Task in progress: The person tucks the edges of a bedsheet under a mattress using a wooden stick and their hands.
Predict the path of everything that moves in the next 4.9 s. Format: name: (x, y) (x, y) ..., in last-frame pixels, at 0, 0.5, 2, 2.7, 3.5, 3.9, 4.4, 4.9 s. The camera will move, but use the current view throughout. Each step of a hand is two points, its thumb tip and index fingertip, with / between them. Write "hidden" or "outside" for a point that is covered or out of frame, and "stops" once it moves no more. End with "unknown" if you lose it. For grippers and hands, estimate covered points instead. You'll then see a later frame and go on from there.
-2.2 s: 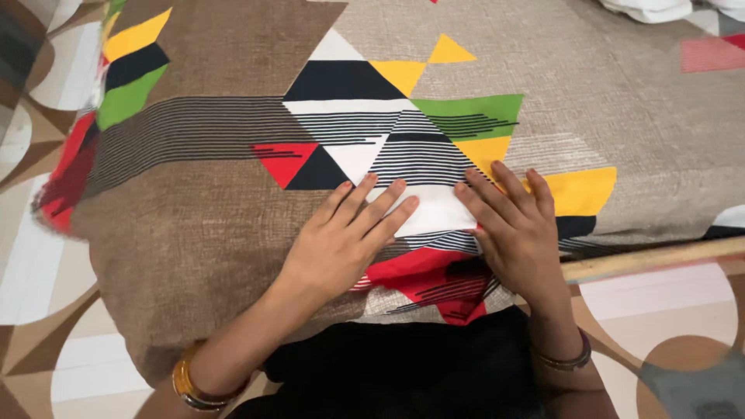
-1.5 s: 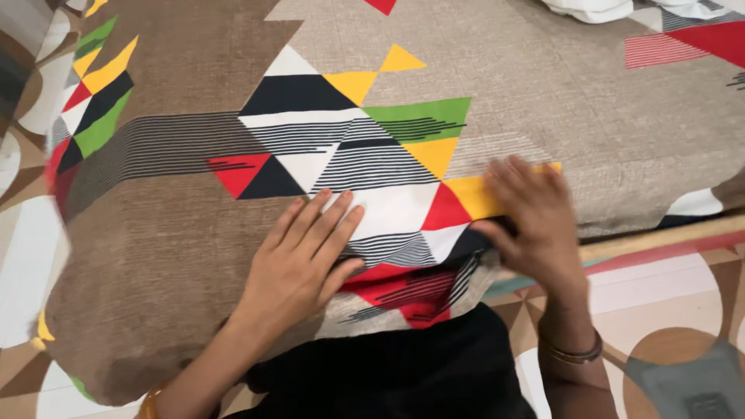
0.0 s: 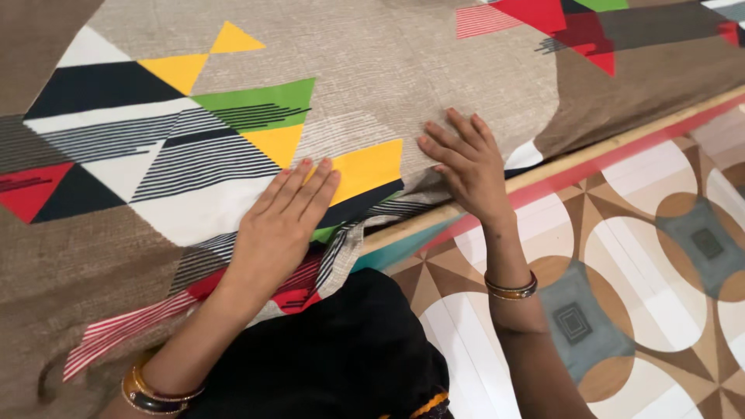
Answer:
brown bedsheet with colorful geometric pattern: (279, 145) (277, 146) (222, 167) (233, 148) (215, 138) (209, 140) (223, 139) (211, 145)
left hand: (309, 212)/(332, 170) (372, 218)/(366, 143) (278, 198)/(277, 154) (172, 214)/(149, 161) (157, 228)/(133, 185) (131, 219)/(103, 162) (126, 212)/(115, 178) (42, 254)/(28, 207)
right hand: (433, 166)/(421, 138) (456, 169)/(471, 114) (321, 179)/(309, 142) (231, 215)/(209, 148) (218, 232)/(185, 196) (250, 208)/(222, 167) (253, 205)/(218, 178) (254, 229)/(228, 191)

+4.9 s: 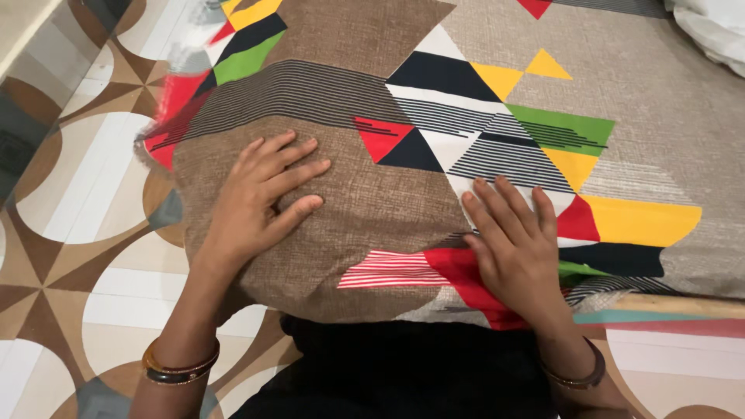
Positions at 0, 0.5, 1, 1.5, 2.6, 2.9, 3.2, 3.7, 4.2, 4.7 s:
brown bedsheet with colorful geometric pattern: (477, 151) (479, 151) (478, 144) (477, 139) (470, 135) (469, 135) (465, 135) (461, 131) (474, 132) (478, 138)
left hand: (322, 204)/(325, 165) (323, 181)/(327, 162) (398, 163)/(376, 107) (395, 171)/(373, 119) (444, 151)/(446, 102) (444, 155)/(447, 108) (499, 148)/(495, 88) (514, 169)/(513, 111) (468, 180)/(474, 129) (404, 137)/(392, 85)
right hand: (469, 236)/(469, 195) (494, 218)/(473, 203) (452, 183)/(449, 127) (443, 197)/(434, 136) (482, 147)/(475, 100) (497, 207)/(488, 152) (527, 152)/(524, 101) (524, 144)/(521, 96) (544, 198)/(540, 146) (477, 157)/(467, 112)

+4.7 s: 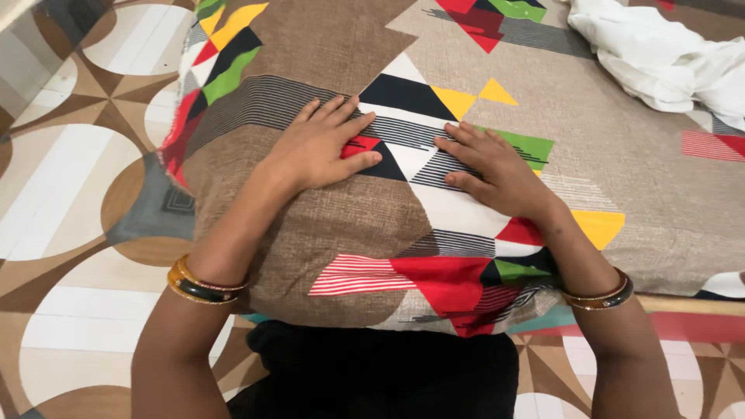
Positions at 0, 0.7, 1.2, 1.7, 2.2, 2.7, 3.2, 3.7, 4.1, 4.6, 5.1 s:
brown bedsheet with colorful geometric pattern: (448, 163) (439, 163) (438, 160) (443, 158) (443, 157) (449, 163) (433, 173) (430, 189) (440, 188) (437, 202) (414, 183)
left hand: (379, 160)/(369, 112) (341, 141)/(329, 139) (356, 137)/(327, 89) (321, 139)/(292, 96) (399, 126)/(368, 72) (396, 141)/(369, 88) (417, 168)/(385, 109) unknown
right hand: (447, 181)/(438, 139) (445, 173)/(438, 142) (388, 160)/(385, 116) (428, 196)/(415, 148) (475, 156)/(471, 111) (475, 166)/(473, 121) (533, 211)/(520, 163) (512, 151)/(524, 111) (525, 137)/(533, 139) (540, 234)/(544, 184) (511, 213)/(533, 178)

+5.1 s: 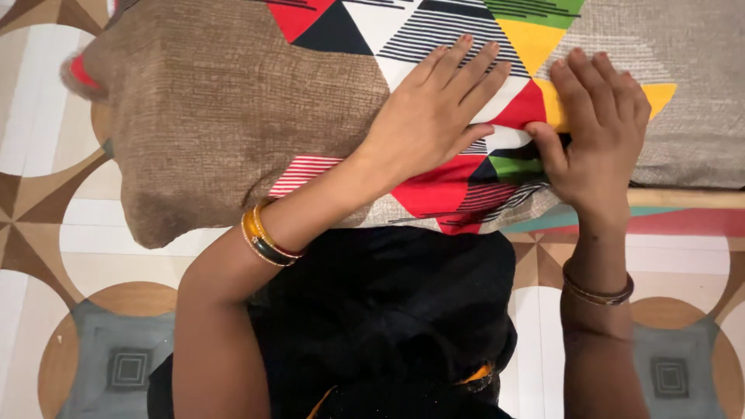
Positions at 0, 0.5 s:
left hand: (489, 134)/(501, 64) (451, 152)/(496, 101)
right hand: (525, 122)/(559, 75) (552, 154)/(578, 118)

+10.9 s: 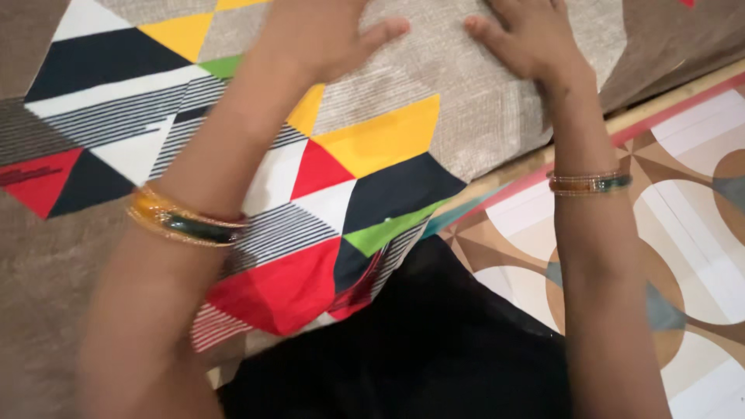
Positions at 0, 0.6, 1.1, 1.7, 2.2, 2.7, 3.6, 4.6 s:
brown bedsheet with colorful geometric pattern: (314, 145) (263, 150) (261, 152) (269, 151) (234, 162) (272, 165) (252, 190) (204, 236)
left hand: (403, 35)/(370, 10) (351, 201)/(361, 134) (379, 292)/(382, 227) (304, 254)/(303, 240) (375, 310)/(379, 252) (323, 266)/(312, 238) (295, 303)/(301, 273) (59, 298)/(41, 259)
right hand: (470, 28)/outside (464, 127)/(465, 84) (444, 210)/(433, 187) (393, 270)/(373, 223) (411, 279)/(405, 233) (355, 306)/(334, 239) (320, 286)/(311, 229) (385, 194)/(395, 188)

